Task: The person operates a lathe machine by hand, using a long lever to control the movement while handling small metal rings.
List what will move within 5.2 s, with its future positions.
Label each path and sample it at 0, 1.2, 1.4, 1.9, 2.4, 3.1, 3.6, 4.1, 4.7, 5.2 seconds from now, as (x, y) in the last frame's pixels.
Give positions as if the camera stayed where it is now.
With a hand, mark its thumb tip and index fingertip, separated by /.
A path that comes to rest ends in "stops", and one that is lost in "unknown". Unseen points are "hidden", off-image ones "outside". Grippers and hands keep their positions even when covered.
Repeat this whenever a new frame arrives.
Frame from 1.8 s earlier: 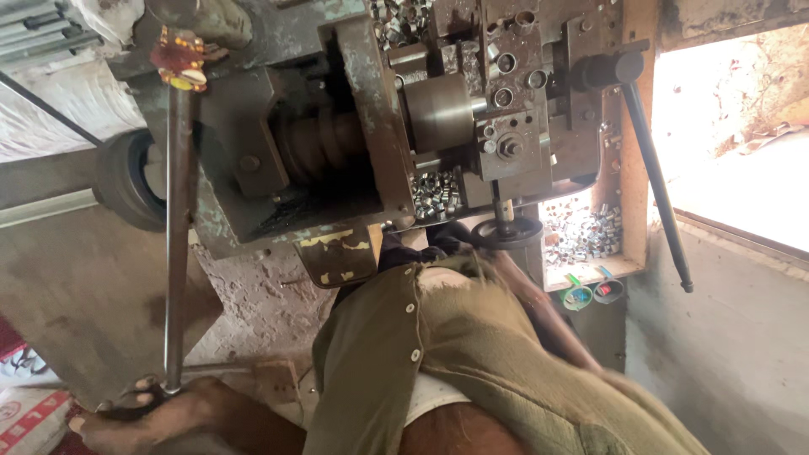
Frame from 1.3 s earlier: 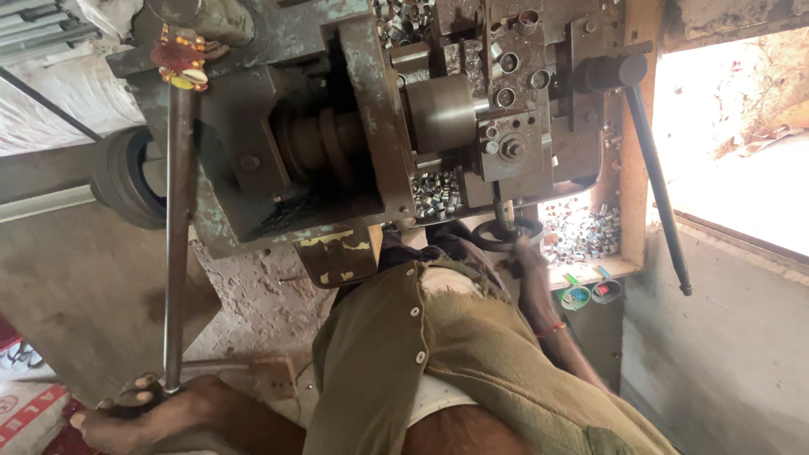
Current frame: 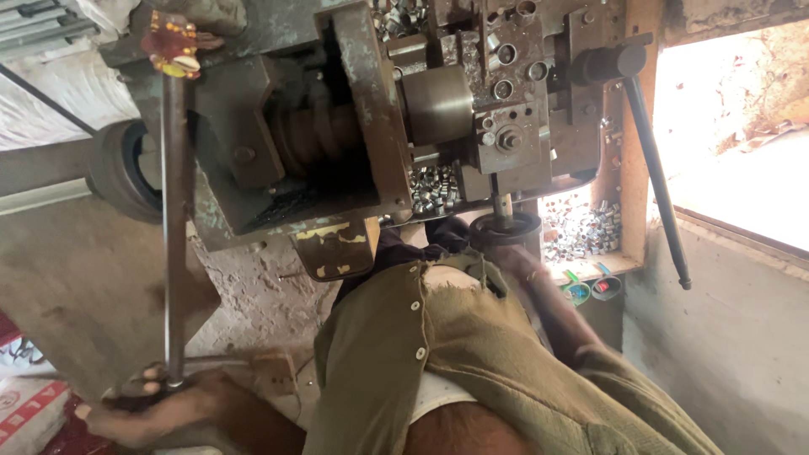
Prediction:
left hand: (116, 412)/(119, 386) (106, 404)/(93, 402) (115, 404)/(105, 400) (123, 394)/(78, 410) (135, 394)/(105, 399) (102, 411)/(105, 400) (127, 391)/(109, 399) (105, 422)/(116, 391) (124, 412)/(90, 409) (129, 387)/(88, 408)
right hand: (477, 237)/(479, 232) (561, 213)/(531, 248) (560, 210)/(528, 242) (517, 232)/(506, 229) (486, 232)/(481, 230) (536, 222)/(512, 240) (559, 213)/(530, 242) (522, 237)/(509, 234) (482, 244)/(474, 234) (517, 229)/(502, 232)

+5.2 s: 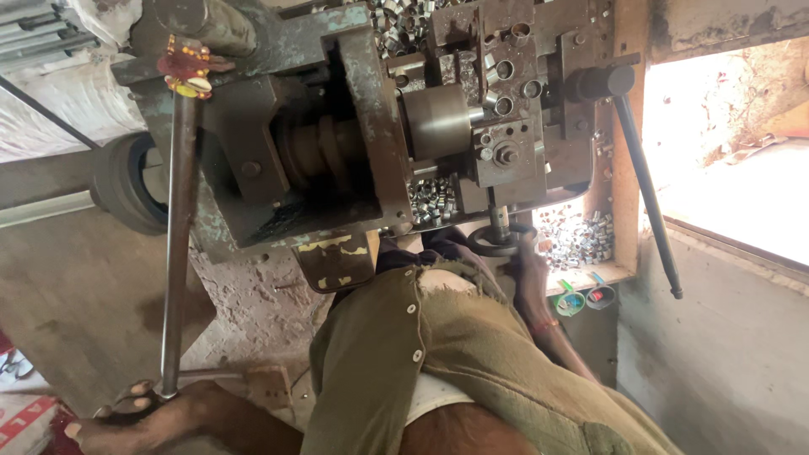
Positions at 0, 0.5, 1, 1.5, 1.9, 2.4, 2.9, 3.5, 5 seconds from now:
left hand: (124, 393)/(80, 415) (106, 407)/(64, 419) (108, 404)/(59, 420) (136, 402)/(90, 424) (109, 405)/(72, 422) (103, 404)/(84, 409) (97, 436)/(101, 403) (142, 401)/(90, 428) (100, 411)/(68, 415)
right hand: (513, 238)/(498, 241) (556, 218)/(528, 249) (507, 243)/(499, 244) (489, 240)/(481, 234) (491, 243)/(483, 238) (559, 227)/(519, 234) (495, 238)/(488, 254) (484, 242)/(479, 233) (527, 237)/(506, 256)

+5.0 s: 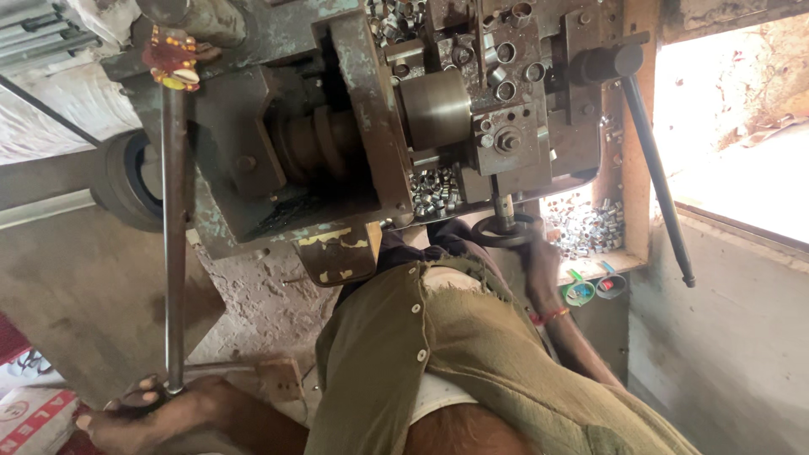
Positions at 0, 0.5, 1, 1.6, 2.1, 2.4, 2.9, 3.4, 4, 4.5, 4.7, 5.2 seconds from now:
left hand: (110, 407)/(80, 411) (131, 393)/(79, 412) (116, 396)/(82, 415) (116, 397)/(81, 415) (110, 409)/(92, 405) (100, 422)/(119, 397) (163, 383)/(104, 426) (109, 405)/(88, 410) (121, 396)/(110, 401) (109, 420)/(112, 398) (94, 437)/(105, 390) (134, 402)/(90, 410)
right hand: (533, 226)/(512, 246) (508, 247)/(496, 248) (485, 250)/(491, 233) (547, 224)/(521, 229) (549, 218)/(522, 244) (484, 225)/(481, 220) (495, 231)/(485, 229) (504, 238)/(495, 224) (565, 212)/(528, 233) (485, 230)/(481, 228) (521, 247)/(508, 251) (481, 243)/(471, 240)

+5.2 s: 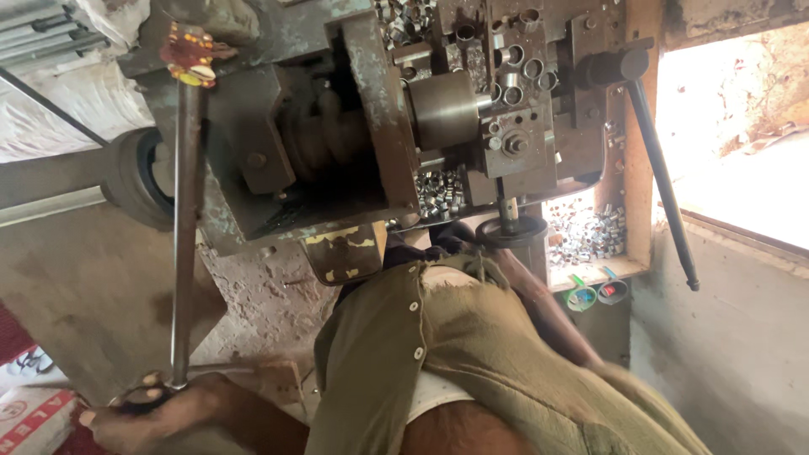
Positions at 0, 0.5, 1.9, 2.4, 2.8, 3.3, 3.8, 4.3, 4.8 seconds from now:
left hand: (136, 402)/(92, 409) (113, 426)/(107, 401) (165, 385)/(119, 419) (142, 399)/(107, 416) (123, 406)/(112, 403) (122, 399)/(119, 400) (134, 408)/(114, 417) (103, 434)/(111, 400) (119, 406)/(110, 411)
right hand: (482, 246)/(472, 242) (524, 241)/(511, 240) (492, 234)/(486, 231) (479, 247)/(477, 234) (558, 220)/(522, 226) (508, 235)/(493, 245) (488, 253)/(476, 248) (511, 243)/(494, 247) (542, 228)/(518, 238)

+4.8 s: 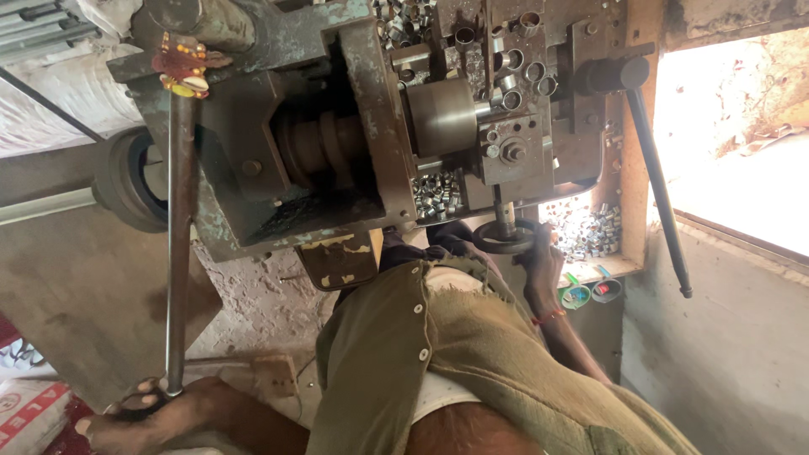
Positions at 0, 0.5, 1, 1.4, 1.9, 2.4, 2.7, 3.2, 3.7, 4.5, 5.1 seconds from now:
left hand: (116, 403)/(106, 407) (119, 402)/(95, 409) (103, 417)/(119, 397) (137, 404)/(113, 417) (109, 408)/(110, 401) (111, 405)/(108, 401) (121, 427)/(128, 401) (106, 405)/(101, 398) (123, 411)/(100, 420) (120, 430)/(127, 406) (116, 434)/(128, 401)
right hand: (544, 229)/(520, 238) (565, 217)/(538, 255) (522, 242)/(513, 237) (487, 234)/(484, 230) (490, 244)/(485, 234) (568, 221)/(528, 236) (562, 220)/(537, 242) (524, 248)/(513, 247) (480, 247)/(477, 248) (563, 225)/(525, 230) (480, 230)/(479, 232)

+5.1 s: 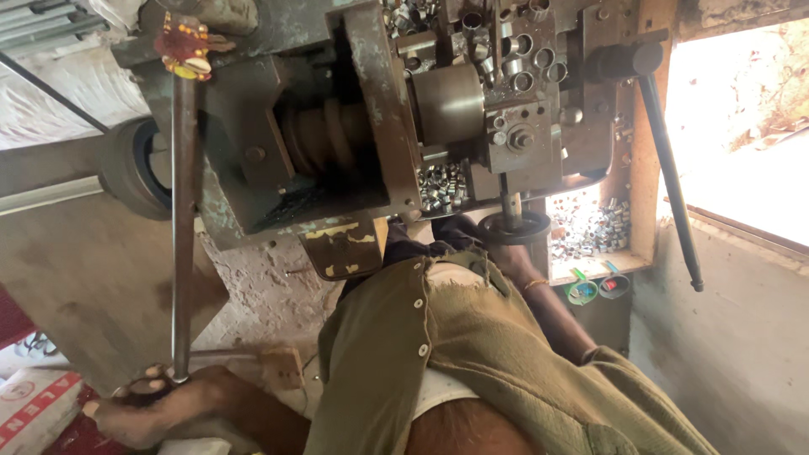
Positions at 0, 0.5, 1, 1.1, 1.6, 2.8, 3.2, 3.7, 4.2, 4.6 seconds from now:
left hand: (123, 421)/(134, 390) (165, 377)/(113, 409) (114, 399)/(98, 403) (111, 414)/(119, 396) (127, 404)/(107, 405) (163, 375)/(112, 411) (112, 417)/(133, 401) (130, 397)/(112, 398) (115, 410)/(135, 393) (97, 415)/(136, 391)
right hand: (484, 224)/(483, 226) (496, 231)/(491, 230) (507, 232)/(498, 222) (489, 242)/(483, 226) (572, 217)/(531, 235) (501, 227)/(491, 226) (512, 235)/(509, 224) (569, 217)/(530, 227) (550, 224)/(526, 246) (532, 235)/(517, 236)

